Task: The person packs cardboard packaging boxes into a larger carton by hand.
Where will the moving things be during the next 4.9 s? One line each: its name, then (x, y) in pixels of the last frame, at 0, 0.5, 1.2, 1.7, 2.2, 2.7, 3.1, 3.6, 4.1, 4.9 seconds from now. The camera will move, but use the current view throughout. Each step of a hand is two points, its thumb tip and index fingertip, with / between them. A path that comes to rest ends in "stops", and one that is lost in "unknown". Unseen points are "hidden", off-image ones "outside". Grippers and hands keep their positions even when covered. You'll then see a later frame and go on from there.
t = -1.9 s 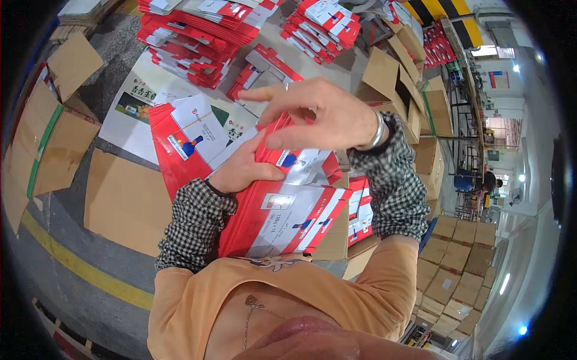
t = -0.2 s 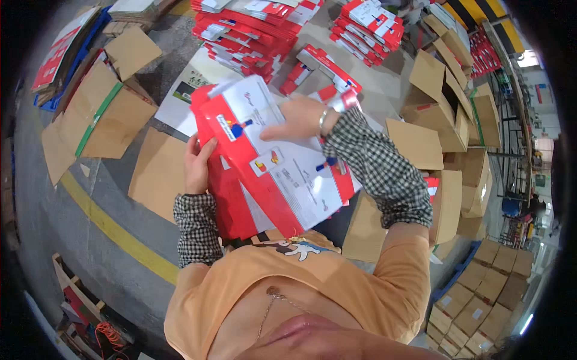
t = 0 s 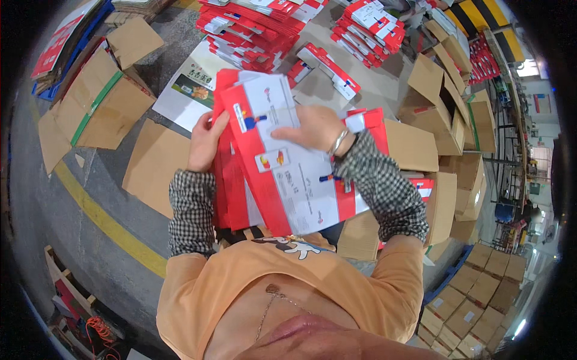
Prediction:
thick stack of flat red and white boxes: (284, 162) (273, 153) (281, 163) (295, 161) (282, 167) (261, 149) (269, 142) (284, 151) (284, 150) (293, 153)
left hand: (222, 110)/(221, 109) (239, 92)/(240, 96) (267, 159)/(241, 118) (256, 137)/(247, 115) (254, 144)/(244, 118) (248, 124)/(228, 74) (305, 135)/(269, 86) (308, 156)/(285, 104) (296, 151)/(273, 104) (302, 154)/(278, 106)
right hand: (275, 135)/(301, 125) (279, 115)/(287, 119) (288, 143)/(303, 139) (321, 144)/(326, 141) (285, 159)/(301, 140) (279, 78)/(282, 80) (318, 98)/(296, 88) (311, 136)/(302, 127) (312, 144)/(317, 145) (312, 144)/(322, 140)

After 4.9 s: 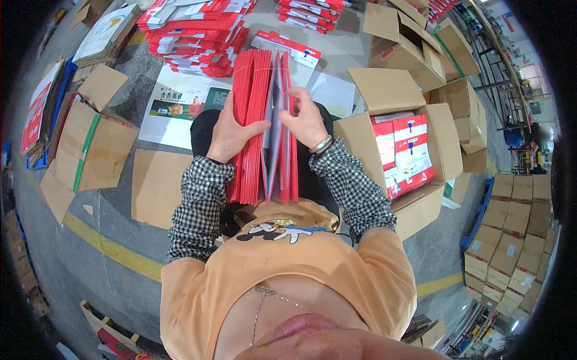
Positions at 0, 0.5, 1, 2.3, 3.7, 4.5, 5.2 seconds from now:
thick stack of flat red and white boxes: (261, 126) (262, 126) (267, 127) (273, 124) (274, 123) (276, 122) (285, 126)
left hand: (267, 123)/(234, 90) (267, 125)/(234, 91) (270, 127)/(239, 90) (272, 126)/(243, 88) (275, 128)/(246, 87) (274, 131)/(246, 88) (287, 135)/(281, 115)
right hand: (276, 111)/(286, 105) (280, 110)/(287, 101) (282, 109)/(294, 101) (298, 108)/(294, 102) (287, 109)/(294, 104) (287, 111)/(294, 97) (282, 119)/(303, 116)

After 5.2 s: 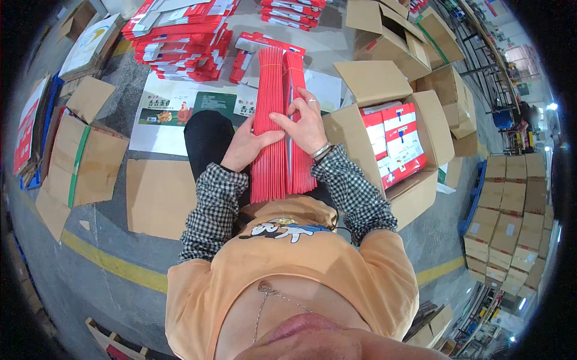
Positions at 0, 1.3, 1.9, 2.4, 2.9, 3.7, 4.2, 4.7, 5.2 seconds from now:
left hand: (280, 132)/(273, 114) (269, 134)/(265, 115) stops
right hand: (274, 118)/(294, 113) (275, 120)/(287, 114) (270, 120)/(282, 109) (274, 117)/(280, 98) (271, 120)/(282, 108) (278, 119)/(278, 107) (274, 118)/(279, 104) stops

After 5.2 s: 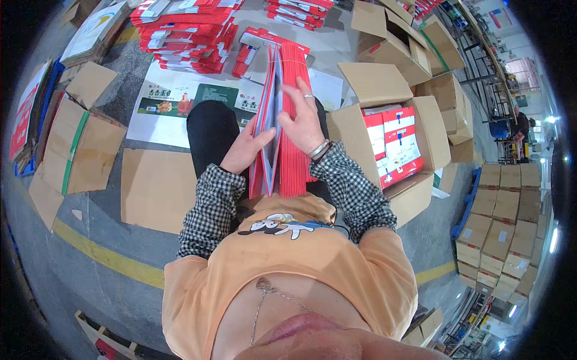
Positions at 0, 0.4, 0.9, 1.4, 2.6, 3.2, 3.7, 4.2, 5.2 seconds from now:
thick stack of flat red and white boxes: (284, 121) (290, 120) (285, 119) (247, 119) (453, 210) (415, 144) (400, 139) (405, 142) (396, 145)
left hand: (273, 129)/(268, 112) (274, 126)/(271, 112) (240, 141)/(237, 113) (155, 181)/(161, 161) (402, 158)/(427, 141) (376, 167)/(387, 161) (382, 150)/(368, 129) (385, 146)/(381, 141) (377, 146)/(373, 152)
right hand: (279, 111)/(283, 96) (276, 110)/(286, 91) (316, 133)/(292, 110) (291, 98)/(296, 66) (456, 137)/(439, 126) (424, 149)/(424, 146) (410, 134)/(415, 142) (419, 134)/(416, 141) (410, 150)/(417, 153)

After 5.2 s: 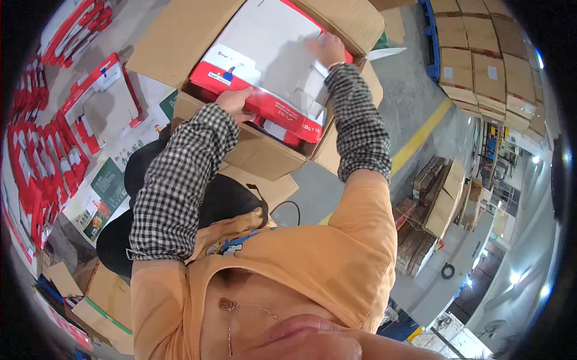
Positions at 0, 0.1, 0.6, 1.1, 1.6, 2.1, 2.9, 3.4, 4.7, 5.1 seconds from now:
thick stack of flat red and white boxes: (269, 70) (267, 69) (267, 59) (250, 93) stops
bundle of flat red and white boxes: (104, 103) (104, 103) (104, 103) (104, 103) (115, 100) (48, 122) (140, 183) (129, 194) (93, 262) (151, 227)
bundle of flat red and white boxes: hidden hidden (73, 136) (73, 136) (73, 136) (73, 136) (73, 136) (114, 94) (58, 223) (132, 229)
left hand: (250, 85)/(254, 90) (248, 84)/(249, 89) (111, 157)/(120, 146) (108, 190)/(108, 185) (111, 192)/(109, 185) (67, 206)/(88, 183) (109, 205)/(115, 201) (96, 220)/(101, 217) (77, 283)/(63, 268) (113, 266)/(106, 246)
right hand: (306, 41)/(320, 35) (305, 49)/(322, 38) (242, 75)/(255, 54) (128, 99)/(138, 82) (136, 86)/(146, 85) (73, 113)/(74, 109) (105, 118)/(113, 122) (141, 102)/(153, 94) (63, 288)/(50, 273) (79, 260)/(64, 227)

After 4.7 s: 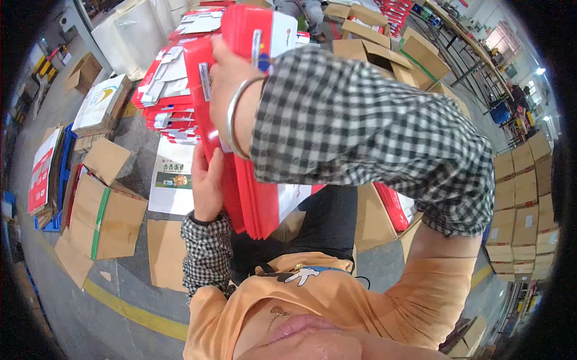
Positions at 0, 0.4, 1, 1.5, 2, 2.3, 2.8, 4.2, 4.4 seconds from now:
bundle of flat red and white boxes: (221, 171) (288, 207) (237, 179) (245, 191) (266, 193) (257, 195) (256, 197) (260, 195) (262, 194)
bundle of flat red and white boxes: (266, 117) (287, 189) (239, 169) (256, 190) (280, 191) (271, 192) (274, 194) (287, 193) (286, 192)
left hand: (214, 150)/(213, 132) (222, 197)/(232, 182) (206, 187)/(190, 161) (269, 190)/(241, 168) (293, 199)/(255, 168) (279, 193)/(252, 168) (278, 195)/(246, 168) stops
right hand: (240, 124)/(237, 108) (268, 142)/(276, 123) (236, 133)/(243, 135) (265, 161)/(260, 172) (285, 170)/(287, 156) (277, 180)/(288, 157) (284, 184)/(295, 184) (303, 178)/(302, 167) (289, 182)/(297, 175)

